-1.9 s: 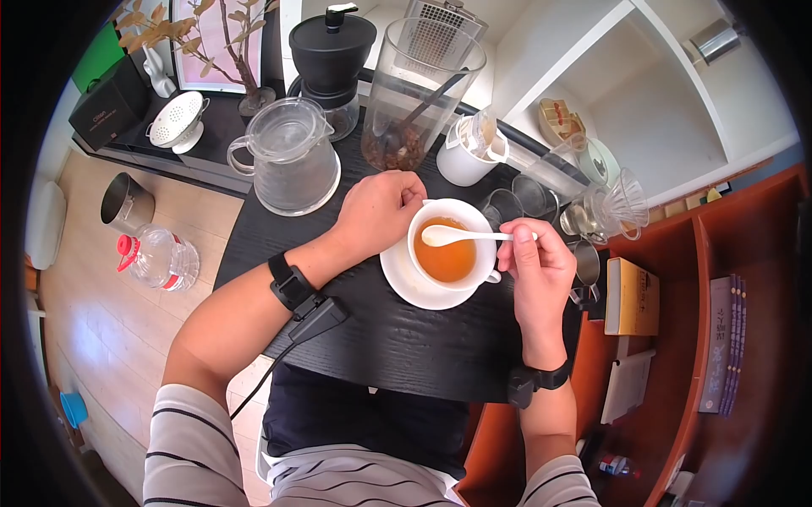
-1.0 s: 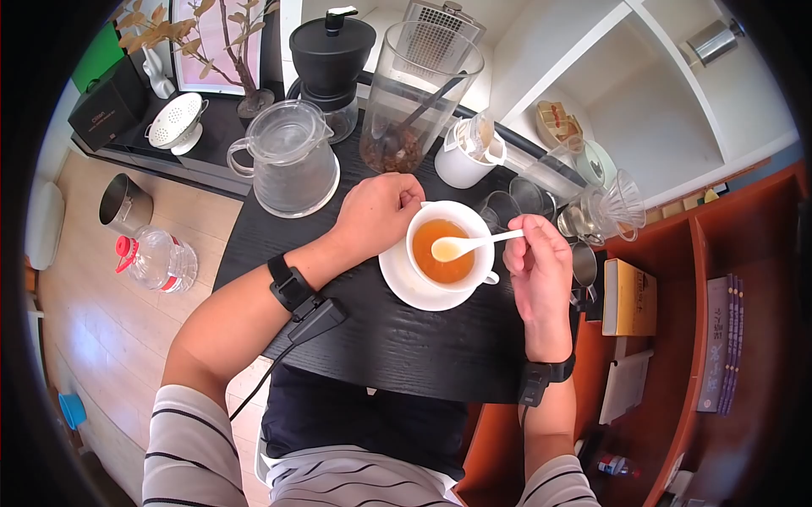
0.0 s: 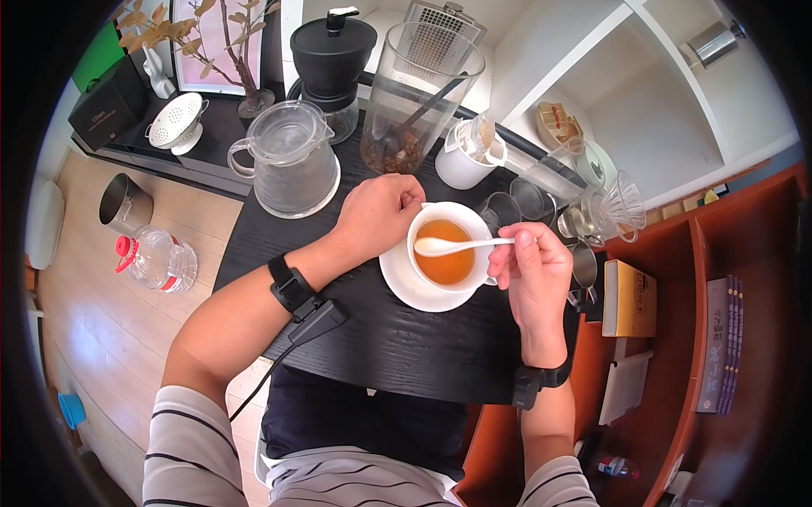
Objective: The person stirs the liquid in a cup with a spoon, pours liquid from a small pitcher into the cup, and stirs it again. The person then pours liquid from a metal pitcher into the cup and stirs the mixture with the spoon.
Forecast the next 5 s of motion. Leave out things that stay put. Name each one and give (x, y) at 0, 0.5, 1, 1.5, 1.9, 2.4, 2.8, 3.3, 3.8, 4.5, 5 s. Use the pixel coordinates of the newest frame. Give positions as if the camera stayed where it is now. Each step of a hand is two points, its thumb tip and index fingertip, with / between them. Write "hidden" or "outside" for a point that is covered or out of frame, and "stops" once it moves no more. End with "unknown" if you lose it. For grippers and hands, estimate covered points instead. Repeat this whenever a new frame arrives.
white ceramic spoon: (463, 245) (474, 237) (468, 252) (490, 257) (518, 234) (473, 246) (473, 254) (464, 245) (467, 224) (486, 230) (463, 252)
right hand: (523, 229)/(502, 228) (518, 219)/(500, 220) (520, 219)/(497, 230) (545, 217)/(521, 231) (575, 229)/(551, 232) (513, 223)/(494, 231) (525, 220)/(503, 232) (523, 224)/(499, 229) (528, 226)/(504, 218) (525, 232)/(517, 226) (510, 223)/(491, 232)

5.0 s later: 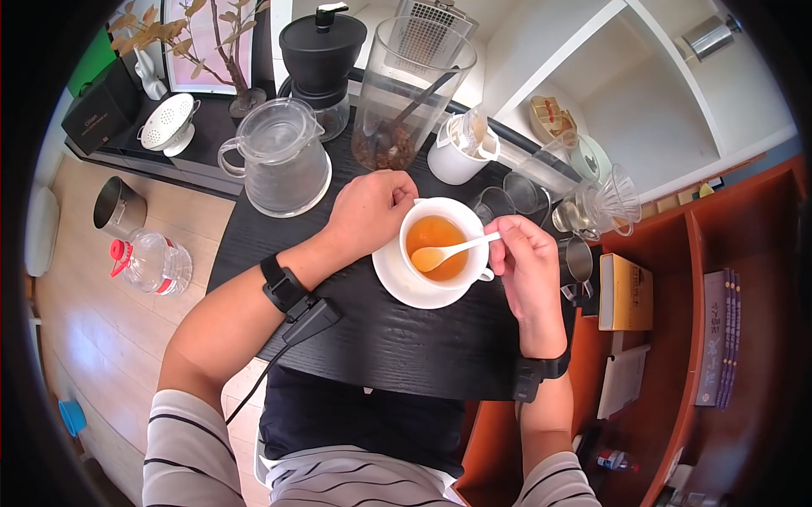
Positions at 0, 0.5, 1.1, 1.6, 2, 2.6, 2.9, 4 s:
white ceramic spoon: (457, 248) (474, 253) (512, 235) (474, 232) (480, 246) (485, 257) (489, 258) (491, 260)
right hand: (504, 218)/(485, 228) (527, 215)/(505, 227) (568, 227)/(546, 231) (509, 224)/(502, 221) (507, 238)/(505, 232) (489, 259)/(506, 250) (486, 265)/(504, 256) (487, 266)/(505, 258)

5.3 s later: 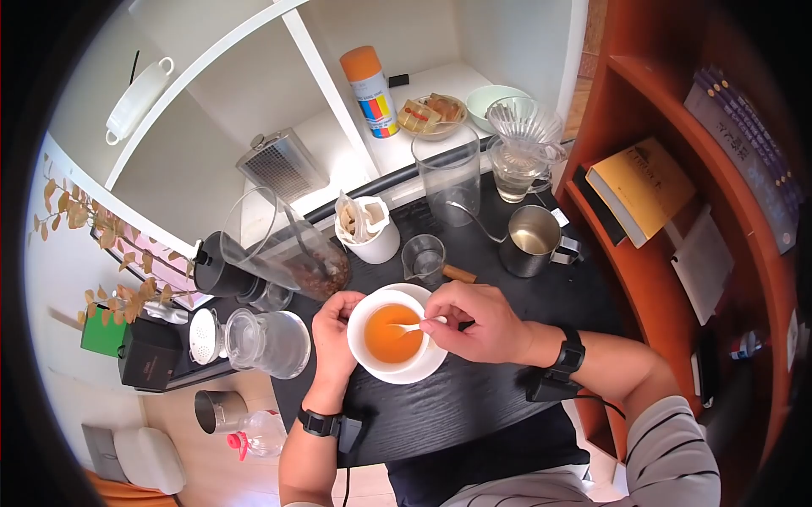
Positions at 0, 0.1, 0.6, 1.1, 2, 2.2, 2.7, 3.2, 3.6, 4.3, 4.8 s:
white ceramic spoon: (414, 327) (414, 325) (412, 325) (408, 323) (367, 309) (381, 296) (384, 301) (390, 306) (417, 312) (413, 300) (388, 300)
right hand: (422, 328)/(431, 312) (421, 329)/(430, 309) (420, 330)/(421, 307) (419, 323)/(410, 311) (361, 292)/(367, 283) (379, 276)/(387, 263) (388, 280)/(391, 276) (394, 277)/(393, 274) (413, 274)/(418, 275) (413, 264)/(412, 267) (406, 270)/(400, 267)

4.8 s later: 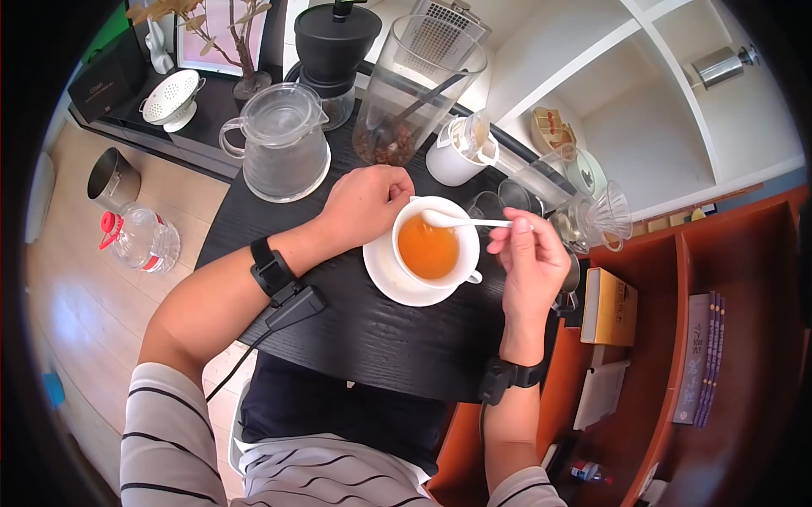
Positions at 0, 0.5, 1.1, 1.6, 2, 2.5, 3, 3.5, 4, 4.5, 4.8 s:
white ceramic spoon: (467, 222) (451, 253) (481, 247) (464, 218) (477, 246) (455, 224) (466, 255) (473, 220) (446, 249) (478, 231) (460, 255)
right hand: (517, 218)/(504, 210) (501, 227)/(488, 225) (530, 221)/(516, 223) (520, 215)/(507, 210) (524, 218)/(511, 220) (513, 217)/(498, 212) (513, 219)/(498, 224) (523, 217)/(509, 212) (497, 224)/(480, 227) (527, 218)/(512, 215) (510, 221)/(494, 226)

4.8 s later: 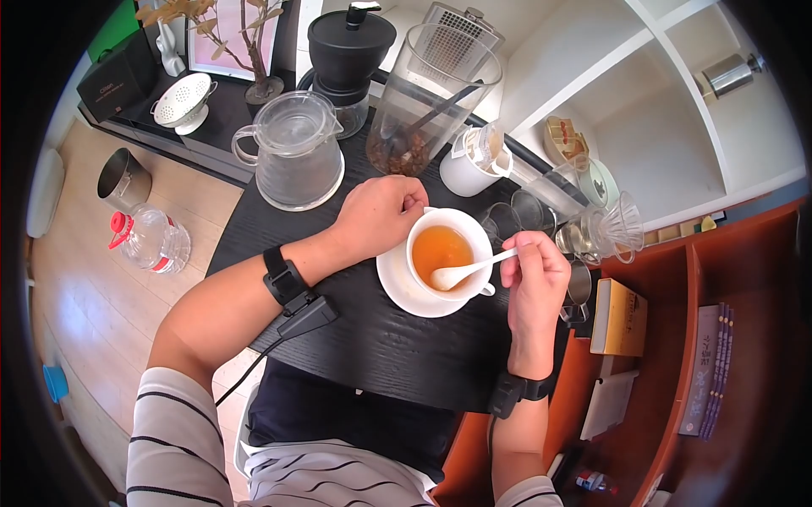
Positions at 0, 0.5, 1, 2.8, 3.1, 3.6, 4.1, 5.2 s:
white ceramic spoon: (473, 267) (491, 248) (471, 241) (468, 256) (467, 239) (480, 260) (465, 251) (478, 245)
right hand: (523, 234)/(507, 239) (542, 231)/(525, 226) (520, 232)/(500, 230) (533, 236)/(508, 236) (531, 240)/(508, 230) (544, 243)/(520, 242) (512, 234)/(490, 234) (529, 236)/(507, 235)

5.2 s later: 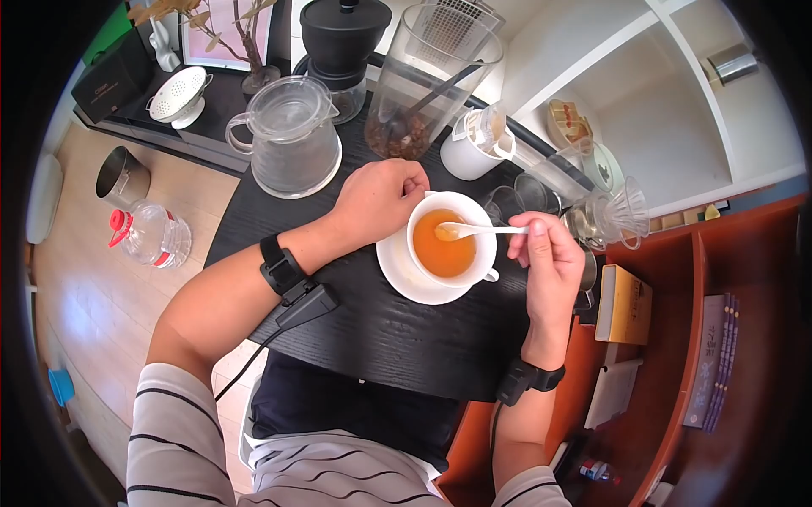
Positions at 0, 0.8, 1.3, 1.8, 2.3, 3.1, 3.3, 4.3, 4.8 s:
white ceramic spoon: (481, 229) (495, 250) (474, 237) (462, 262) (479, 248) stops
right hand: (534, 220)/(511, 219) (555, 215)/(527, 224) (526, 225)/(513, 221) (508, 243)/(503, 253) (551, 255)/(550, 251) (510, 239)/(521, 232) (508, 239)/(518, 239) stops

